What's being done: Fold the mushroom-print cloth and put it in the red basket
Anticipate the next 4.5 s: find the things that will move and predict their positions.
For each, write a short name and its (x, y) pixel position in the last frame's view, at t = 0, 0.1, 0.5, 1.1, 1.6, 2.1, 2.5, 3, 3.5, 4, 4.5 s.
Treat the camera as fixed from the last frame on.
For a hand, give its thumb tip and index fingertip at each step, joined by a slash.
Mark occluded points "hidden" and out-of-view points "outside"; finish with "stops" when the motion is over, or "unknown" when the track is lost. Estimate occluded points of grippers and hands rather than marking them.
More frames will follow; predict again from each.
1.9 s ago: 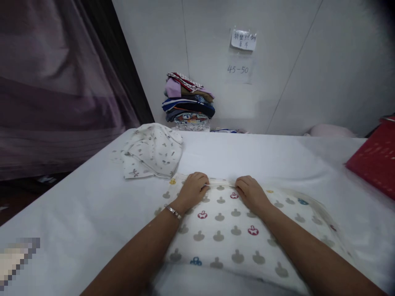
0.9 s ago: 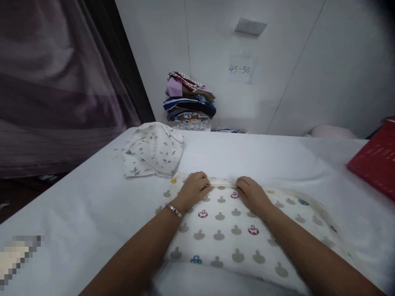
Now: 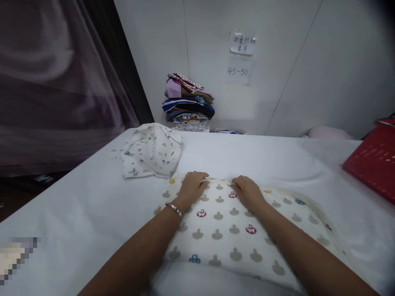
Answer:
right hand: (234, 184)/(232, 184) (234, 185)/(233, 185) (234, 186)/(233, 188) (234, 187)/(233, 189) (235, 185)/(231, 184) (234, 187)/(231, 190) (235, 186)/(231, 188) (235, 187)/(231, 188) (235, 186)/(231, 186) (234, 183)/(231, 180) (218, 208)/(214, 188)

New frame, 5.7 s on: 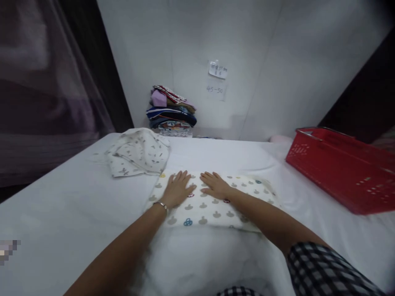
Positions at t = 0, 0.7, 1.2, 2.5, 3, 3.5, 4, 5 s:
mushroom-print cloth: (212, 201) (214, 197) (216, 199) (221, 203) (222, 203) (222, 207) (213, 199) (213, 198)
left hand: (195, 186)/(192, 176) (195, 186)/(192, 175) (195, 186)/(192, 175) (152, 220)/(144, 222) (150, 218)/(142, 223) (200, 237)/(195, 210) (196, 228)/(194, 207) (196, 230)/(194, 207)
right hand: (202, 190)/(200, 177) (241, 183)/(239, 174) (248, 182)/(247, 174) (253, 234)/(245, 215) (251, 235)/(243, 214) (215, 250)/(207, 223) (277, 233)/(271, 214) (282, 202)/(277, 204)

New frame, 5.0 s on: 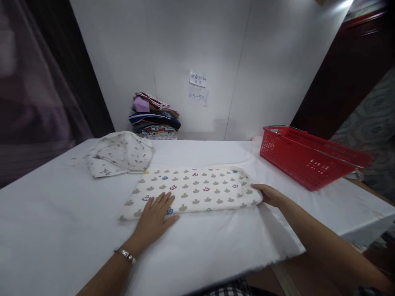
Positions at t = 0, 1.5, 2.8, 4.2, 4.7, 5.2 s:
mushroom-print cloth: (193, 189) (175, 190) (166, 196) (216, 197) stops
left hand: (176, 216)/(175, 198) (139, 167)/(163, 162) (141, 190)/(140, 190) (206, 213)/(208, 215) (179, 190)/(180, 191) (182, 196)/(185, 197)
right hand: (251, 186)/(248, 188) (151, 163)/(153, 163) (164, 179)/(163, 169) (238, 176)/(238, 170) (201, 205)/(196, 193) (205, 214)/(201, 200)

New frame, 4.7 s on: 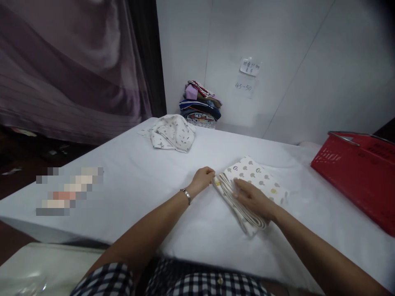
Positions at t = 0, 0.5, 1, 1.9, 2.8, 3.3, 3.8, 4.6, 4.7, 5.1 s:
mushroom-print cloth: (252, 191) (252, 191) (252, 190) (247, 187) (247, 188) (247, 192) (250, 195) (245, 139) (239, 149) (229, 178)
left hand: (215, 174)/(215, 175) (217, 180)/(219, 181) (223, 173)/(221, 177) (231, 186)/(233, 178) (225, 178)/(222, 169) (222, 178)/(214, 174) (225, 181)/(219, 173) (207, 148)/(219, 128) (204, 165)/(218, 154) (202, 195)/(215, 189)
right hand: (235, 194)/(231, 182) (236, 204)/(234, 190) (234, 203)/(231, 201) (257, 190)/(252, 179) (281, 208)/(276, 191) (263, 179)/(264, 172) (264, 179)/(258, 173) (262, 143)/(262, 134) unknown

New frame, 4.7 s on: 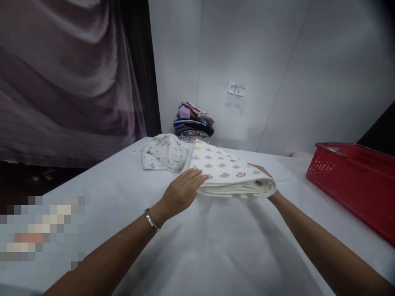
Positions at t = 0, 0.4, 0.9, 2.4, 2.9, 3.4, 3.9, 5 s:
mushroom-print cloth: (228, 170) (223, 200) (223, 200) (224, 211) (221, 212) (221, 212) (220, 215) (227, 209)
left hand: (193, 189)/(207, 178) (194, 223)/(207, 215) (193, 222)/(207, 210) (199, 187)/(199, 185) (202, 185)/(201, 176) (205, 185)/(198, 173) (212, 188)/(217, 176) (205, 185)/(199, 181)

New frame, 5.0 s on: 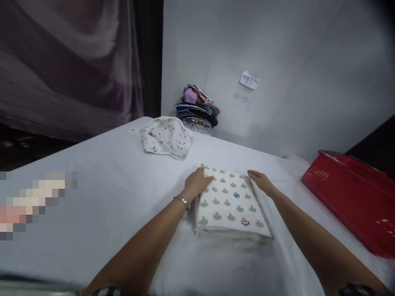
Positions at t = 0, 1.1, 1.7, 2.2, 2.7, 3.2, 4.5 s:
mushroom-print cloth: (230, 202) (232, 203) (234, 204) (235, 206) (235, 211) (231, 204) (236, 204)
left hand: (212, 177)/(204, 172) (216, 184)/(212, 179) (216, 192)/(202, 176) (212, 206)/(204, 186) (227, 188)/(224, 175) (222, 189)/(217, 175) (197, 222)/(215, 209)
right hand: (248, 173)/(246, 171) (241, 174)/(239, 176) (246, 179)/(247, 171) (244, 209)/(242, 194) (235, 195)/(235, 181) (234, 185)/(237, 175) (269, 230)/(261, 211)

